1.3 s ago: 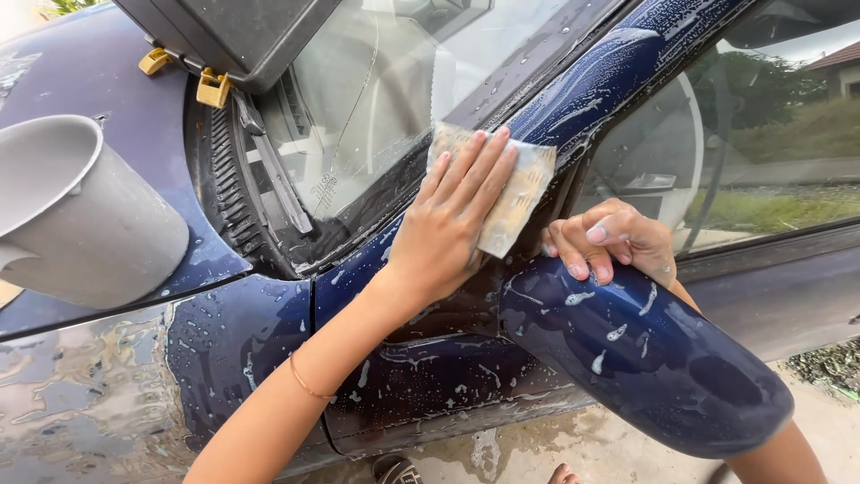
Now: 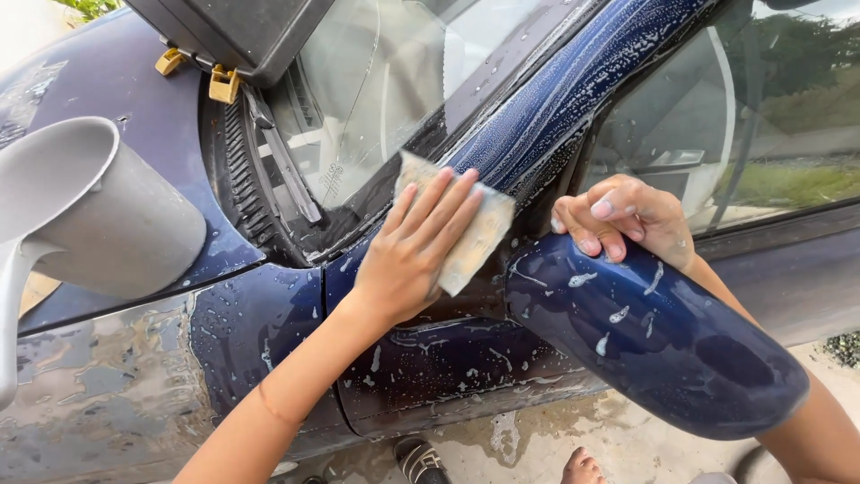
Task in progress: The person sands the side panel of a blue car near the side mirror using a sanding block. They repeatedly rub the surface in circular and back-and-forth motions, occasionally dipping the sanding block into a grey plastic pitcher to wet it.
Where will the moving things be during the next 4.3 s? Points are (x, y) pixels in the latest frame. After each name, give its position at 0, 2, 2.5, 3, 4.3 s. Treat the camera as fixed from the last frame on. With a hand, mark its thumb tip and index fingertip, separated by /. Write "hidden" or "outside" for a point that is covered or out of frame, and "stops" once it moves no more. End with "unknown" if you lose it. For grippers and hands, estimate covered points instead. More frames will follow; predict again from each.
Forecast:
worn beige and red sandpaper sheet: (454, 221) (498, 185) (556, 138) hidden (610, 124)
left hand: (445, 236)/(485, 191) (469, 206)/(522, 160) (539, 164)/(572, 112) unknown
right hand: (600, 210)/(644, 233) (606, 209)/(640, 239) (609, 210)/(639, 240) (616, 214)/(644, 246) (620, 218)/(649, 247)

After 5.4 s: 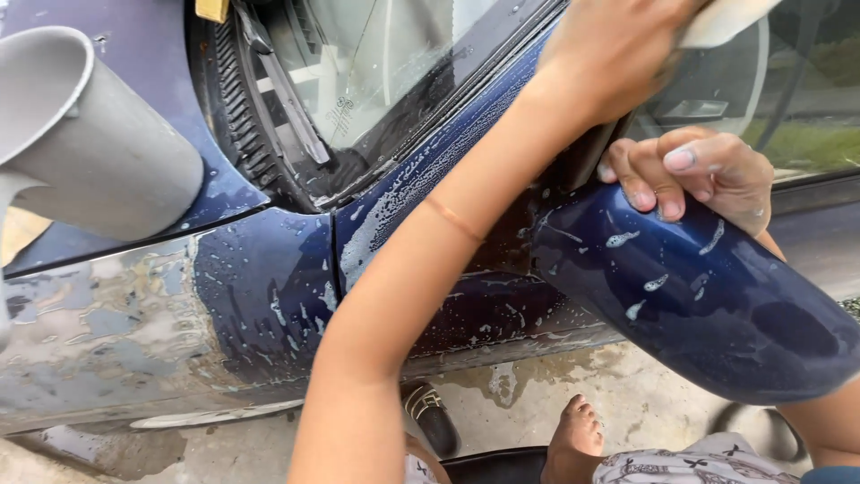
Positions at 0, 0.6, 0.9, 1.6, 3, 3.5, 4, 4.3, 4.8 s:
worn beige and red sandpaper sheet: hidden (452, 208) outside (454, 196) (418, 245) outside (572, 93) (390, 251) (615, 7)
right hand: (677, 164)/(709, 197) (690, 164)/(711, 206) (679, 157)/(696, 197) (681, 165)/(722, 200) (677, 170)/(713, 213) (654, 189)/(680, 227) (641, 146)/(638, 209) (637, 139)/(640, 206) (626, 145)/(636, 211)

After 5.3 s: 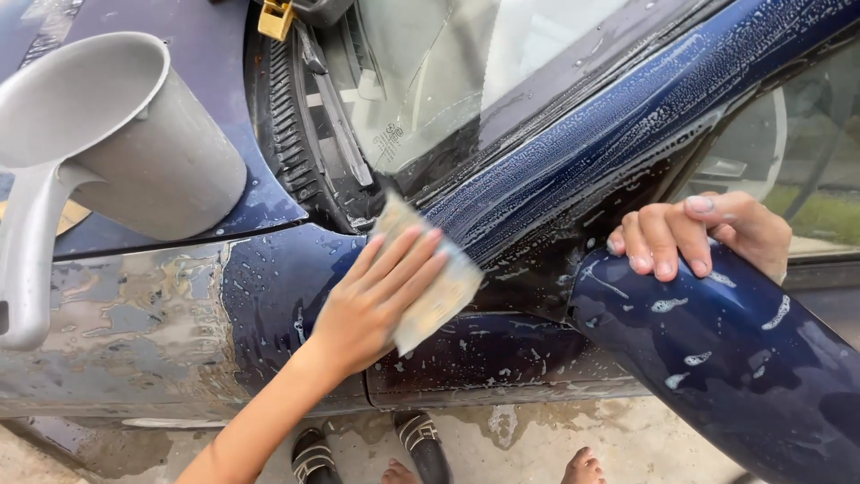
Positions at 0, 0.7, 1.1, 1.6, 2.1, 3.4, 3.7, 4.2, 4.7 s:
worn beige and red sandpaper sheet: (423, 272) (848, 12) (615, 160) (532, 213) outside (650, 134) (686, 98) (480, 250) (721, 98)
left hand: (399, 286)/(447, 253) (745, 71)/outside (561, 189)/(648, 138) (501, 235)/(565, 194) (734, 67)/outside (598, 172)/(671, 121) (601, 147)/(704, 86) (454, 261)/(510, 232) (640, 136)/(741, 82)
right hand: (694, 210)/(706, 276) (710, 209)/(723, 275) (714, 207)/(721, 276) (713, 208)/(729, 279) (718, 206)/(732, 276) (701, 213)/(714, 285) (701, 212)/(716, 286) (695, 219)/(710, 289) (701, 213)/(712, 283)

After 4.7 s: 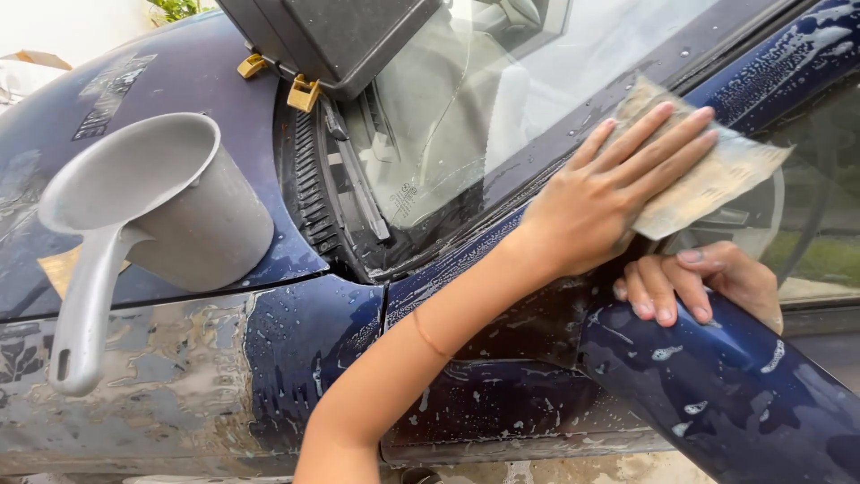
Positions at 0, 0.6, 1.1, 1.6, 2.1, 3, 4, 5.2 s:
worn beige and red sandpaper sheet: (693, 159) (471, 309) (697, 134) (558, 226) (603, 220) (538, 287) (571, 230) (584, 167)
left hand: (627, 190)/(709, 145) (452, 324)/(492, 288) (618, 196)/(711, 117) (508, 259)/(577, 210) (561, 246)/(617, 201) (505, 297)/(569, 281) (512, 264)/(585, 209) (530, 183)/(542, 161)
right hand: (686, 257)/(703, 321) (690, 260)/(715, 326) (692, 258)/(711, 320) (690, 254)/(709, 320) (691, 254)/(705, 320) (694, 257)/(714, 324) (706, 261)/(716, 325) (700, 257)/(707, 323)

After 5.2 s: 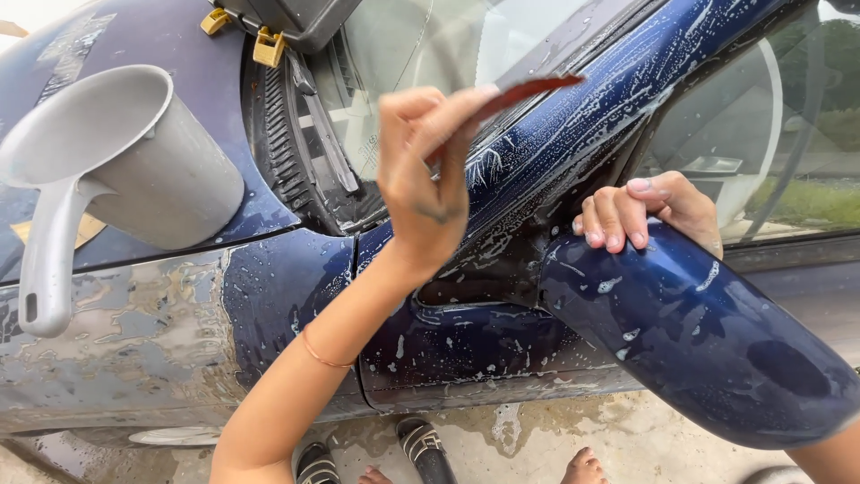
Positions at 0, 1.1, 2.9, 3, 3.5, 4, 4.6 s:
worn beige and red sandpaper sheet: (517, 94) (490, 151) hidden hidden (544, 139) (535, 142) (526, 146)
left hand: (469, 115)/(474, 89) (487, 191)/(525, 161) unknown

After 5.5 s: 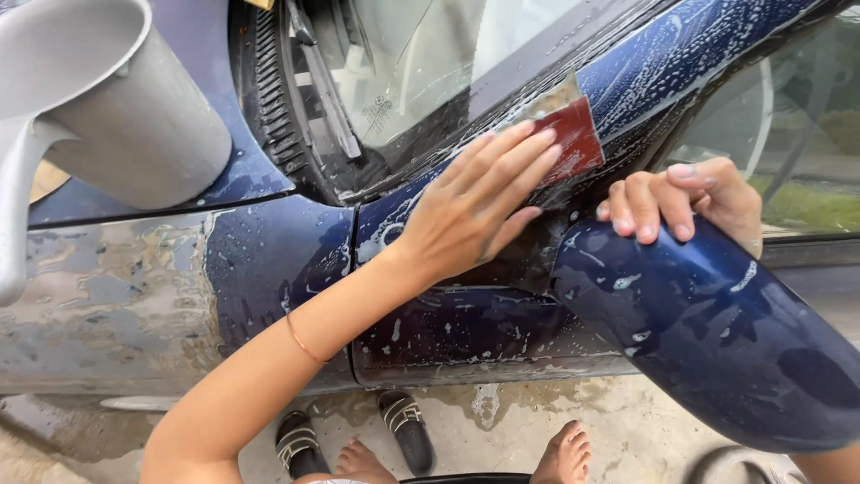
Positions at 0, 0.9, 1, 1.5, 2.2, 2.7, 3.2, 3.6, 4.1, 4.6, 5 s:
worn beige and red sandpaper sheet: (554, 132) (367, 244) (399, 230) (484, 184) (562, 125) (307, 271) (529, 118) (383, 220) (493, 144) (458, 185) (368, 257)
left hand: (542, 209)/(549, 153) (397, 270)/(411, 244) (429, 254)/(445, 225) (477, 207)/(525, 196) (560, 157)/(611, 131) (339, 284)/(344, 258) (561, 158)/(576, 112) (406, 235)/(417, 210) (493, 167)/(538, 136) (447, 204)/(493, 182) (394, 276)/(403, 251)
right hand: (679, 174)/(685, 240) (676, 176)/(684, 237) (675, 174)/(682, 239) (673, 174)/(673, 247) (677, 173)/(680, 243) (676, 179)/(682, 241) (721, 222)/(692, 240) (680, 179)/(682, 242) (671, 177)/(681, 246) (679, 174)/(683, 246) (532, 421)/(544, 412)

